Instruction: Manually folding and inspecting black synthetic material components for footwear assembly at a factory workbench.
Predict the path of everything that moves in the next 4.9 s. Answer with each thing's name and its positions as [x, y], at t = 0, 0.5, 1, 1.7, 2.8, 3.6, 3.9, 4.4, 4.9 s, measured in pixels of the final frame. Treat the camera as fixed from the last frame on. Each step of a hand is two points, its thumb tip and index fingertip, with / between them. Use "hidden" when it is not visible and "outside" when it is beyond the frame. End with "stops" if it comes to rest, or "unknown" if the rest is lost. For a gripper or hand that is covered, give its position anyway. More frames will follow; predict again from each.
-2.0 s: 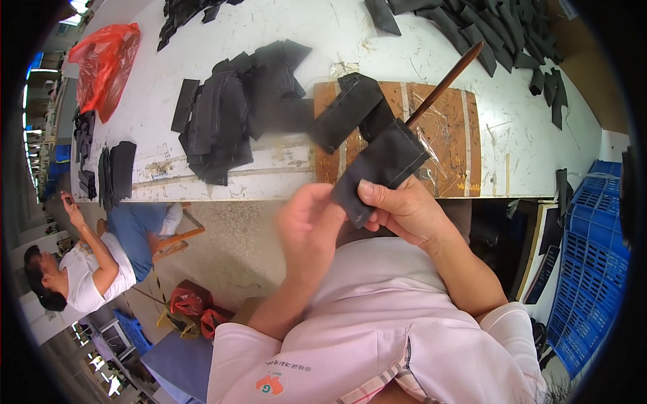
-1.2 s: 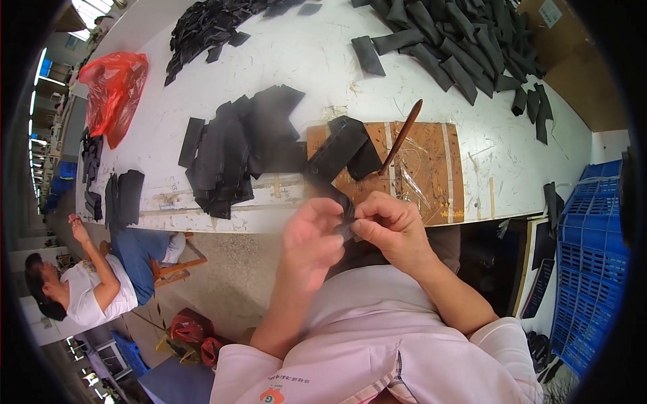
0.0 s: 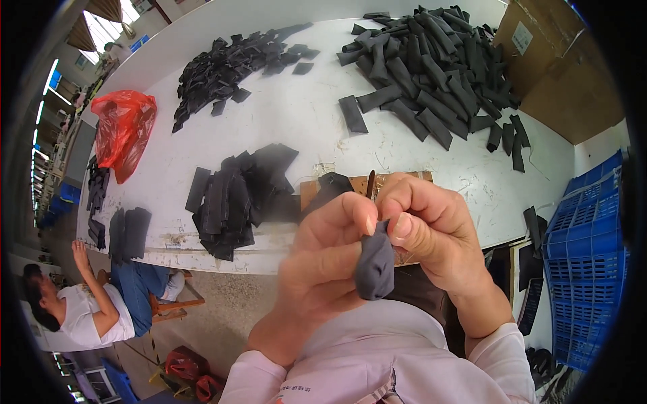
black stitched fabric sleeve: [375, 263] [357, 175] [355, 179] [368, 189] [376, 192] hidden hidden hidden hidden
black stitched fabric sleeve: [323, 194] [323, 194] [323, 194] hidden hidden [330, 186] [322, 189] [336, 234] [362, 277]
left hand: [349, 237]/[361, 215] [341, 175]/[347, 159] [330, 181]/[336, 171] [358, 195]/[358, 176] [360, 180]/[368, 166] [325, 189]/[317, 179] [309, 185]/[300, 179] [317, 239]/[299, 212] [339, 258]/[341, 252]
right hand: [389, 215]/[394, 222] [372, 166]/[373, 186] [366, 170]/[367, 191] [370, 189]/[372, 202] [368, 212]/[380, 206] [424, 160]/[405, 182] [366, 245]/[373, 243] [340, 241]/[343, 239] [356, 266]/[360, 257]

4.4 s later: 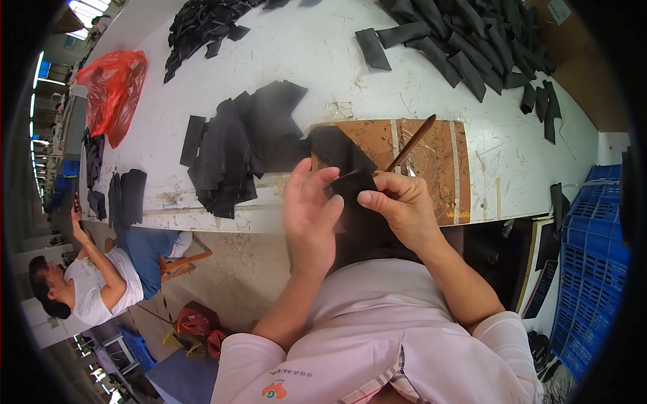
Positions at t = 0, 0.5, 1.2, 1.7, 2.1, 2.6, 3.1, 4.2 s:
black stitched fabric sleeve: [353, 188] [379, 241] [355, 175] [358, 177] [393, 220] [411, 212] [417, 186] [401, 146]
left hand: [332, 196]/[309, 162] [358, 221]/[361, 213] [358, 217]/[350, 208] [349, 214]/[343, 191] [374, 257]/[375, 202] [388, 223]/[379, 177] [411, 171]/[403, 138] [377, 133]/[388, 112]
right hand: [359, 199]/[362, 196] [377, 231]/[382, 220] [381, 209]/[384, 203] [377, 210]/[381, 221] [407, 226]/[404, 229] [426, 199]/[427, 206] [438, 163]/[449, 161] [417, 114]/[412, 138]

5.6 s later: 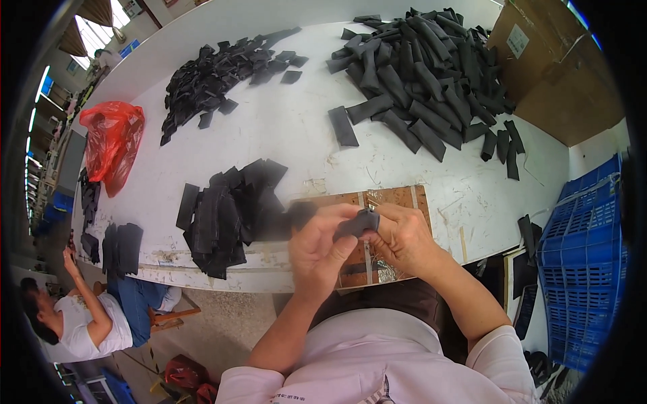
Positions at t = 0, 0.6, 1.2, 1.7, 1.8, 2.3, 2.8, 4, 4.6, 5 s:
black stitched fabric sleeve: [357, 224] [372, 220] [347, 225] [354, 181] [462, 78] hidden hidden hidden hidden hidden
black stitched fabric sleeve: [302, 214] [302, 214] [302, 214] [302, 214] [325, 229] [336, 245] [367, 265] [349, 247] [359, 270] [362, 270]
left hand: [356, 235]/[350, 227] [383, 224]/[379, 218] [308, 215]/[321, 207] [317, 206]/[317, 195] [314, 211]/[303, 195] [332, 253]/[326, 237] [352, 276]/[347, 257] [349, 272]/[345, 265] [336, 275]/[335, 254] [361, 272]/[355, 259]
right hand: [359, 240]/[377, 232] [366, 235]/[367, 229] [356, 241]/[374, 233] [380, 205]/[383, 215] [426, 121]/[394, 150] [361, 291]/[374, 253] [361, 274]/[365, 268] [369, 269]/[369, 263] [359, 261]/[358, 270] [365, 267]/[371, 263]

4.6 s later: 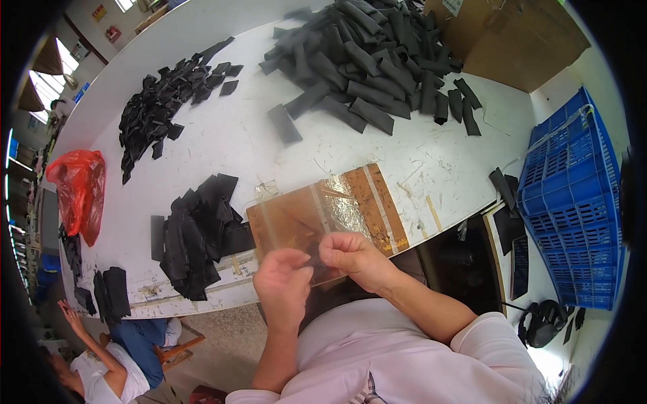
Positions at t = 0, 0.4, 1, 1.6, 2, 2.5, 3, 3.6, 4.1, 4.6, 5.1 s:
black stitched fabric sleeve: [317, 265] [314, 265] [289, 214] [292, 218] [272, 215] [306, 207] [299, 218] [305, 204] [282, 219] [283, 176] hidden
black stitched fabric sleeve: hidden hidden hidden hidden hidden hidden hidden hidden hidden [205, 196] [239, 180]
left hand: [302, 274]/[295, 253] [322, 266]/[313, 254] [270, 206]/[283, 184] [282, 212]/[278, 192] [272, 232]/[273, 224] [324, 211]/[318, 206] [293, 217]/[304, 201] [319, 213]/[313, 200] [253, 222]/[259, 212] [264, 211]/[264, 207] [241, 189]/[237, 189]
right hand: [321, 255]/[323, 263] [323, 260]/[329, 255] [305, 187]/[316, 208] [304, 197]/[313, 213] [306, 228]/[323, 214] [316, 229]/[321, 223] [320, 231]/[328, 221] [317, 234]/[322, 228] [312, 234]/[331, 225] [325, 201]/[338, 208] [337, 241]/[338, 254]

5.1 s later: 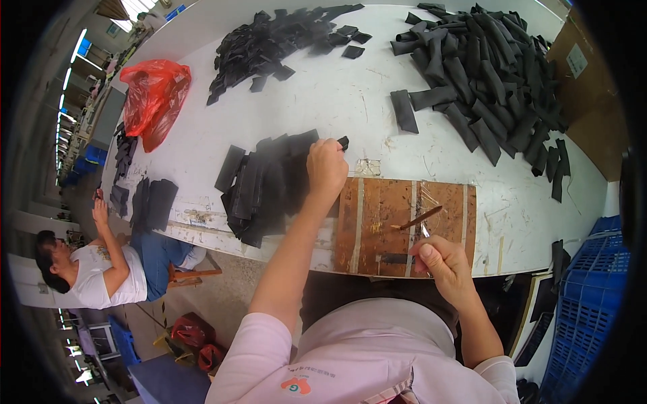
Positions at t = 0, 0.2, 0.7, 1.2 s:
black stitched fabric sleeve: [341, 144] [361, 213] [412, 262] [412, 267]
left hand: [337, 153]/[333, 152] [348, 184]/[353, 180] [366, 282]/[377, 261] [384, 287]/[387, 280]
right hand: [424, 243]/[415, 254] [405, 251]/[401, 250] [435, 242]/[422, 236] [436, 244]/[423, 239]

